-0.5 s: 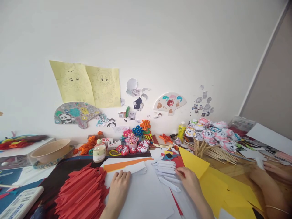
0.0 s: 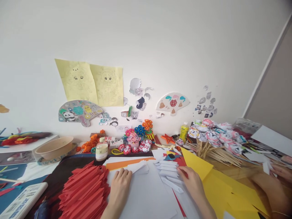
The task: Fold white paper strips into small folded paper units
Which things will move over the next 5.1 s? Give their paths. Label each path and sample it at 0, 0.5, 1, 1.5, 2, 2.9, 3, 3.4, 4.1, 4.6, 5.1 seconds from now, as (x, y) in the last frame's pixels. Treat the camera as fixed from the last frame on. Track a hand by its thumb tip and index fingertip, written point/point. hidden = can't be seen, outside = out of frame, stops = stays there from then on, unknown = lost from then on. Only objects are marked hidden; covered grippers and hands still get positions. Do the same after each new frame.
white paper strip: (137, 167) (137, 167) (138, 165) (141, 170) (136, 171) (139, 183) stops
left hand: (129, 175)/(131, 178) (129, 176)/(132, 179) (131, 169)/(133, 175) (132, 173)/(137, 172) (133, 170)/(132, 161) (138, 177)/(140, 171) (138, 177)/(140, 171) (139, 177)/(139, 173) (141, 180)/(138, 173) (138, 176)/(137, 176) (138, 175)/(136, 178)
right hand: (179, 169)/(177, 169) (181, 168)/(180, 167) (145, 167)/(143, 164) (147, 162)/(138, 169) (141, 173)/(139, 167) (138, 176)/(137, 173) (138, 175)/(137, 173) (137, 178)/(136, 176) (138, 175)/(138, 181) (139, 173)/(139, 176) (139, 173)/(139, 175)

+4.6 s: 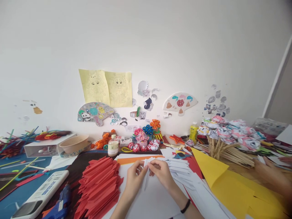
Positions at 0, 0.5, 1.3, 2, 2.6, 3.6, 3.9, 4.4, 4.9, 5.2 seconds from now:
white paper strip: (147, 172) (147, 173) (146, 181) (150, 181) (151, 177) (153, 172) (155, 168) (155, 169) (150, 178) (161, 161)
left hand: (148, 165)/(147, 167) (147, 165)/(146, 168) (145, 163)/(144, 171) (147, 165)/(146, 174) (150, 166)/(147, 177) (153, 170)/(150, 179) (155, 172)/(151, 180) (148, 165)/(148, 177) (149, 169)/(148, 177) (147, 171)/(148, 177)
right hand: (148, 163)/(148, 167) (148, 163)/(149, 166) (148, 167)/(149, 172) (150, 165)/(152, 170) (152, 161)/(152, 165) (151, 162)/(152, 167) (155, 158)/(156, 163) (155, 158)/(156, 164) (150, 163)/(151, 166) (165, 152)/(165, 157)

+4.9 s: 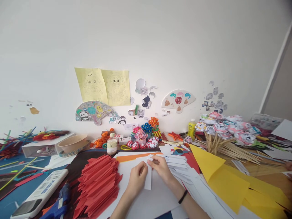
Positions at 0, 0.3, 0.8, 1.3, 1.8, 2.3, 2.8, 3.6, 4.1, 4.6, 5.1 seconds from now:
white paper strip: (148, 175) (159, 158) (150, 165) (146, 160) (147, 171) (147, 169) (144, 167) (145, 165) (146, 172) (147, 169) (149, 168)
left hand: (147, 166)/(146, 173) (146, 168)/(146, 173) (137, 158)/(138, 165) (138, 159)/(138, 164) (138, 159)/(138, 166) (133, 158)/(135, 163) (134, 158)/(135, 165) (141, 160)/(142, 161) (138, 161)/(138, 161) (141, 159)/(141, 159) (144, 161)/(143, 162)
right hand: (148, 160)/(149, 163) (162, 149)/(163, 153) (155, 154)/(153, 155) (153, 156)/(153, 160) (147, 167)/(151, 173) (153, 169)/(155, 177) (145, 167)/(144, 161) (147, 163)/(143, 165) (143, 166)/(150, 171) (145, 165)/(152, 170) (147, 161)/(146, 163)

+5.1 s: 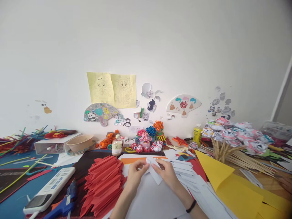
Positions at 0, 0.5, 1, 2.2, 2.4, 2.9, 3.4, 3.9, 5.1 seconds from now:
white paper strip: (154, 171) (156, 173) (156, 174) (157, 175) (156, 175) (157, 176) (156, 176) (157, 177) (158, 179)
left hand: (149, 164)/(149, 165) (149, 162)/(150, 167) (150, 164)/(149, 168) (146, 169)/(149, 165) (146, 170)/(150, 165) (148, 169)/(151, 166) (149, 164)/(149, 167) (149, 165)/(149, 167) (148, 163)/(148, 169)
right hand: (153, 164)/(151, 166) (153, 165)/(150, 166) (152, 166)/(152, 169) (152, 166)/(150, 168) (152, 165)/(150, 168) (153, 165)/(151, 167) (151, 168)/(151, 170) (153, 171)/(152, 172) (152, 170)/(165, 172)

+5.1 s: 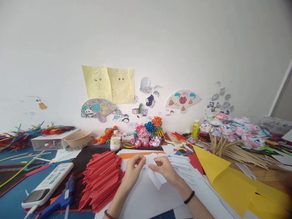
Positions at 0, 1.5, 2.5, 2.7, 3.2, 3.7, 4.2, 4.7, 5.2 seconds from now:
white paper strip: (155, 173) (153, 154) (151, 153) (150, 153) (150, 153) (151, 154) (152, 154) (149, 152) (151, 151)
left hand: (145, 158)/(145, 164) (146, 158)/(144, 160) (149, 162)/(148, 168) (149, 162)/(148, 167) (148, 161)/(147, 167) (151, 162)/(150, 168) (152, 163)/(150, 169) (151, 161)/(150, 167) (147, 166)/(153, 164)
right hand: (149, 165)/(163, 166) (153, 158)/(152, 157) (151, 160)/(152, 166) (151, 160)/(152, 165) (152, 159)/(152, 167) (152, 159)/(153, 168) (155, 160)/(153, 169) (153, 159)/(152, 168) (155, 157)/(156, 165)

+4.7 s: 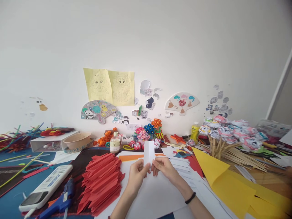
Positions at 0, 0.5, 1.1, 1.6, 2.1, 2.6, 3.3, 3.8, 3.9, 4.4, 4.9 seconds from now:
white paper strip: (149, 154) (151, 153) (152, 152) (153, 155) (154, 154) (154, 154) (156, 154) (156, 153) (154, 154) stops
left hand: (151, 162)/(150, 169) (147, 168)/(153, 166) (146, 162)/(147, 157) (146, 161)/(148, 168) (147, 161)/(147, 169) (149, 161)/(148, 167) (151, 164)/(151, 169) (151, 163)/(151, 171) (150, 163)/(149, 170) (150, 163)/(149, 168) (149, 161)/(150, 167)
right hand: (153, 160)/(152, 170) (155, 159)/(156, 167) (151, 164)/(149, 166) (149, 166)/(146, 165) (150, 164)/(148, 167) (151, 163)/(150, 168) (153, 162)/(152, 169) (153, 162)/(152, 168) (152, 163)/(153, 169) (152, 165)/(152, 170) (152, 166)/(153, 170)

